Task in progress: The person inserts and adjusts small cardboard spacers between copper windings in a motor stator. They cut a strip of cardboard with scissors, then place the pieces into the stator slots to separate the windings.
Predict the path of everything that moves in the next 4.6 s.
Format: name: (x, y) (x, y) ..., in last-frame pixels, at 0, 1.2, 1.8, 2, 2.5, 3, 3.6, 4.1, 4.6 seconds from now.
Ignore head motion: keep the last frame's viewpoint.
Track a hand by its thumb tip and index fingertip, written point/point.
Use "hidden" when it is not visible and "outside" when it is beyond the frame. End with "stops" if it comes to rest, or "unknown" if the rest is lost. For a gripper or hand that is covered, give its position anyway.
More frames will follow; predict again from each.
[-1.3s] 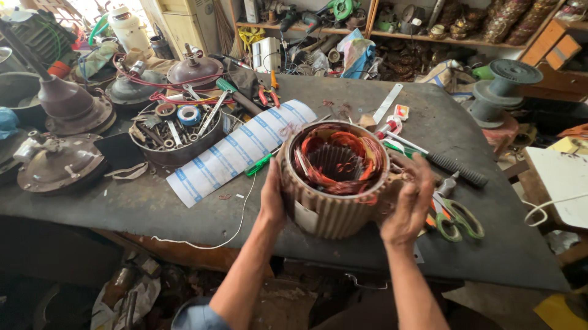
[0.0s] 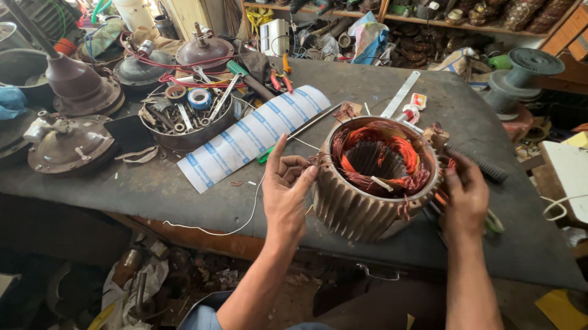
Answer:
left hand: (316, 170)/(283, 134) (310, 168)/(308, 132) (328, 150)/(321, 108) (325, 146)/(324, 108) (308, 174)/(303, 143) (303, 172)/(297, 149) (325, 112)/(339, 94) (310, 118)/(336, 103) (309, 118)/(335, 103)
right hand: (450, 169)/(448, 154) (323, 159)/(332, 151) (353, 150)/(354, 137) (355, 148)/(353, 137) (357, 148)/(356, 125) (364, 181)/(362, 170) (362, 181)/(362, 173) (365, 182)/(370, 173) (363, 179)/(369, 170)

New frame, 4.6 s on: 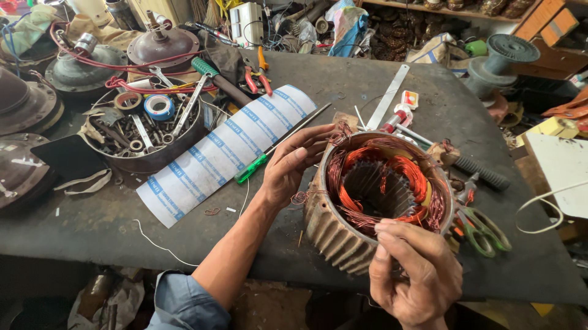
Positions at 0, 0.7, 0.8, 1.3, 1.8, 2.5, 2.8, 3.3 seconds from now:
left hand: (303, 152)/(330, 126) (326, 168)/(321, 114) (329, 169)/(324, 116) (325, 164)/(319, 127) (317, 162)/(317, 123) (299, 157)/(329, 121) (299, 154)/(328, 120) (293, 150)/(325, 122)
right hand: (380, 239)/(389, 231) (383, 244)/(392, 235) (383, 243)/(392, 234) (389, 244)/(403, 236) (389, 242)/(409, 226) (387, 236)/(432, 215) (375, 236)/(399, 196) (351, 273)/(345, 263)

